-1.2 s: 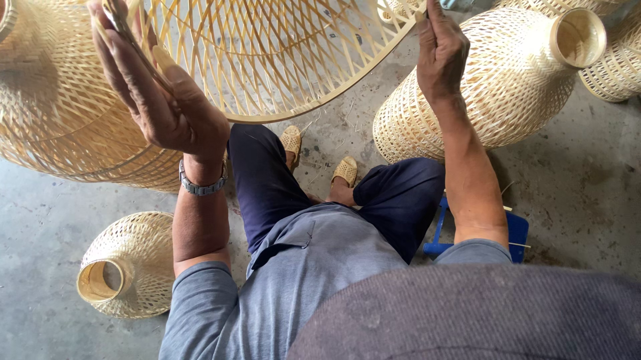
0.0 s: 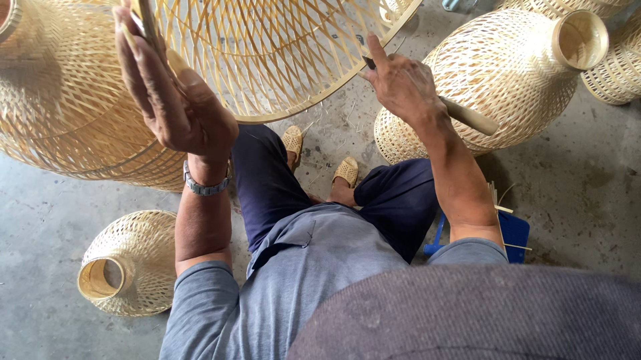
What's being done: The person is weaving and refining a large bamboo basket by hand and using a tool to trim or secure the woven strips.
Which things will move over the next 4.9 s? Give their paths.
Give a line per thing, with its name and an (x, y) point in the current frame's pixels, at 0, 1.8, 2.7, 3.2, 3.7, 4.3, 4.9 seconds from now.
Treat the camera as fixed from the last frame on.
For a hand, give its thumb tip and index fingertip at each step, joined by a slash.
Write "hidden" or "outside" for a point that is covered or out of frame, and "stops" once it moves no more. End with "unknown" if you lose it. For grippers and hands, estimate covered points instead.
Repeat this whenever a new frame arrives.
open-weave bamboo basket: (275, 45) (401, 89) (370, 69) (364, 57) (372, 46) (371, 46) (380, 59)
wooden-handled knife: (433, 98) hidden (416, 112) (400, 131) (387, 134) (386, 132) (403, 140)
left hand: (174, 75)/(133, 43) (367, 107)/(370, 91) (345, 85)/(348, 76) (336, 85)/(339, 73) (331, 89)/(336, 77) (332, 94)/(337, 83) (333, 94)/(338, 84)

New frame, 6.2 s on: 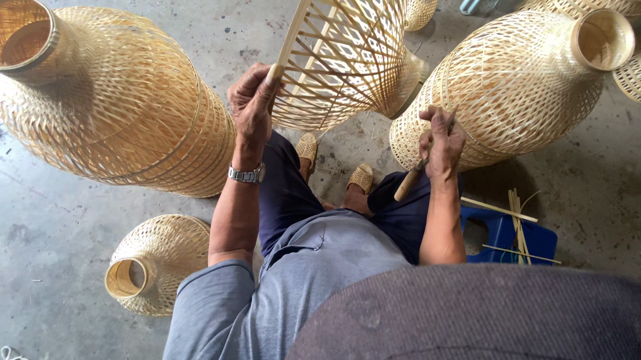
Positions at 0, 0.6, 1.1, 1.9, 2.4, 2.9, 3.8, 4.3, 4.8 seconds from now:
open-weave bamboo basket: (351, 62) (366, 64) (356, 69) (362, 62) (369, 61) (353, 73) (374, 71) (374, 71) (379, 68)
wooden-handled knife: (423, 160) (417, 153) (417, 142) (416, 123) (415, 130) (419, 141) (426, 158) stops
left hand: (275, 77)/(281, 71) (270, 81)/(280, 75) (295, 69)/(300, 54) (314, 75)/(318, 62) (315, 78)/(320, 65) (301, 80)/(305, 66) (291, 88)/(293, 72) (288, 92)/(293, 77) (290, 87)/(297, 79)
right hand: (438, 117)/(427, 115) (421, 114)/(419, 119) (429, 111)/(431, 93) (341, 97)/(330, 68) (345, 105)/(338, 74) (412, 87)/(412, 85) (421, 119)/(422, 132) (418, 124)/(421, 134) (419, 127)/(422, 138)

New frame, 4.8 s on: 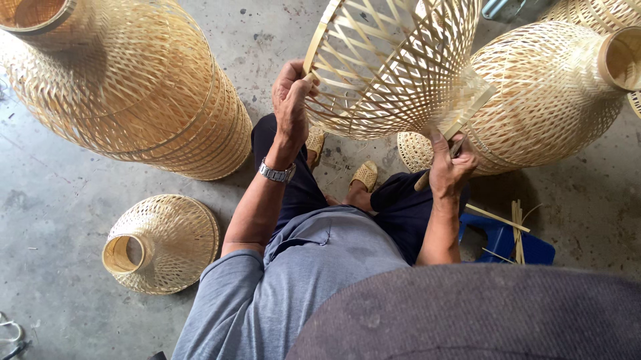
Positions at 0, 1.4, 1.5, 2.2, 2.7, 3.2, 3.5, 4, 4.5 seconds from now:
open-weave bamboo basket: (401, 65) (425, 82) (430, 81) (433, 81) (432, 78) (435, 75) (435, 74) (430, 77) (426, 78)
wooden-handled knife: (441, 165) (479, 176) (482, 173) (489, 171) (485, 171) (484, 171) (483, 170) (480, 167) (477, 166)
left hand: (307, 77)/(315, 69) (320, 62)/(330, 52) (322, 61)/(331, 53) (317, 63)/(331, 51) (324, 68)/(338, 51) (327, 68)/(338, 51) (326, 59)/(337, 38) (333, 46)/(344, 36) (331, 52)/(344, 40)
right hand: (434, 129)/(435, 141) (467, 139)/(476, 165) (470, 140)/(475, 161) (477, 134)/(482, 157) (482, 138)/(484, 159) (475, 136)/(485, 163) (472, 135)/(484, 166) (459, 142)/(472, 169) (457, 142)/(466, 166)

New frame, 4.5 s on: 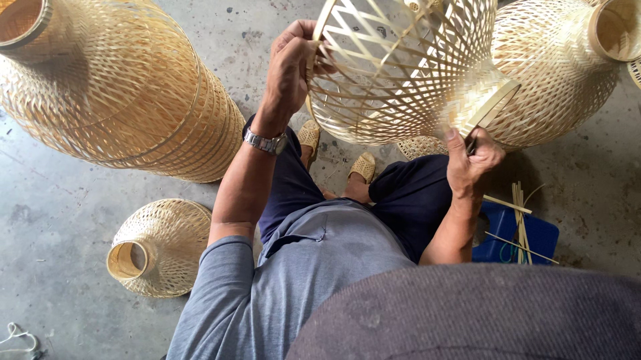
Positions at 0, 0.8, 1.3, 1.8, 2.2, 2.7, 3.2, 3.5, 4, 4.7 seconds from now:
wooden-handled knife: (471, 150) (474, 154) (464, 156) (465, 151) (465, 152) (465, 152) (464, 148) (454, 158) (447, 165) (444, 141)
left hand: (311, 46)/(323, 33) (333, 62)/(329, 36) (332, 40)/(326, 26) (311, 46)/(322, 42) (317, 47)/(322, 35) (317, 58)/(320, 41) (310, 68)/(314, 50) (310, 35)/(317, 13) (325, 27)/(330, 22) (338, 34)/(339, 17)
right hand: (448, 127)/(460, 151) (453, 131)/(461, 150) (445, 136)/(459, 158) (442, 129)/(460, 154) (444, 130)/(460, 152) (441, 135)/(457, 153) (440, 130)/(451, 153) (436, 135)/(448, 154) (428, 147)/(436, 156) (427, 130)/(451, 113)

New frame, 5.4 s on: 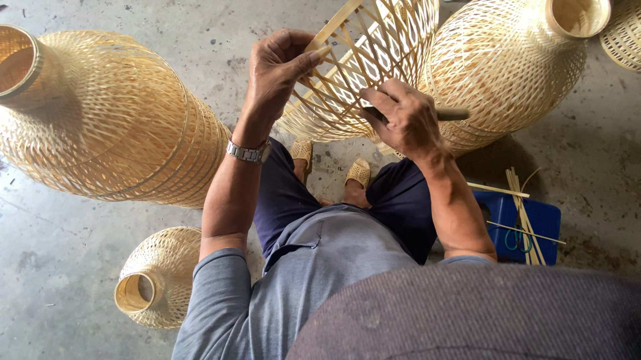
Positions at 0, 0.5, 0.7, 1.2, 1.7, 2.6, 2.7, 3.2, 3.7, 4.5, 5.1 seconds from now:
open-weave bamboo basket: (369, 70) (373, 72) (373, 72) (369, 74) (378, 70) (368, 61) (368, 60) (382, 61) (379, 66) (398, 66) (406, 63)
wooden-handled knife: (416, 113) (417, 110) (417, 110) (418, 114) (413, 120) (433, 141) (432, 143) (444, 147) (444, 151) (466, 130) (460, 124)
left hand: (318, 54)/(317, 42) (324, 57)/(324, 45) (324, 59)/(325, 47) (323, 58)/(325, 48) (322, 58)/(324, 48) (295, 64)/(278, 34) (302, 66)/(277, 31) (286, 48)/(290, 28) (287, 48)/(292, 30) (335, 92)/(334, 66) (352, 90)/(343, 65)
right hand: (358, 113)/(363, 92) (364, 100)/(379, 89) (363, 103)/(377, 94) (365, 103)/(372, 96) (358, 102)/(371, 85) (421, 108)/(426, 120) (422, 109)/(428, 124) (433, 117)/(435, 128) (433, 116)/(444, 134) (438, 115)/(448, 124) (432, 109)/(447, 126)

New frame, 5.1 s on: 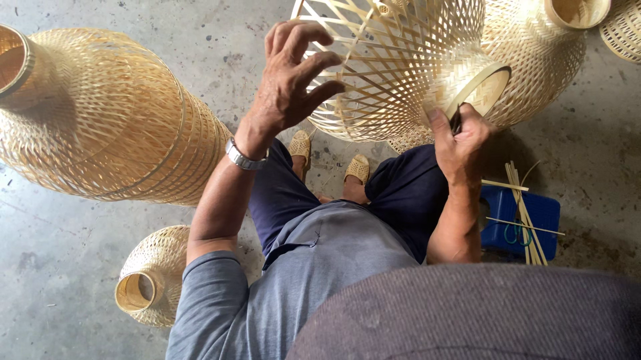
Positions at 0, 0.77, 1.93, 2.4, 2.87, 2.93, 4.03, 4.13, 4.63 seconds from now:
open-weave bamboo basket: (403, 60) (392, 56) (342, 40) (335, 42) (336, 45) (336, 45) (314, 21) (316, 20) (313, 25)
wooden-handled knife: (458, 122) (444, 125) (494, 55) (475, 55) (461, 43) (452, 44) (363, 95) (366, 100) (358, 68)
left hand: (347, 88)/(339, 63) (273, 23)/outside unknown
right hand: (429, 107)/(444, 123) (421, 110)/(440, 130) (368, 52)/outside (353, 62)/(333, 9) (349, 43)/(326, 28) (343, 46)/(321, 26) (340, 70)/(340, 33) (336, 61)/(348, 18) (330, 45)/outside

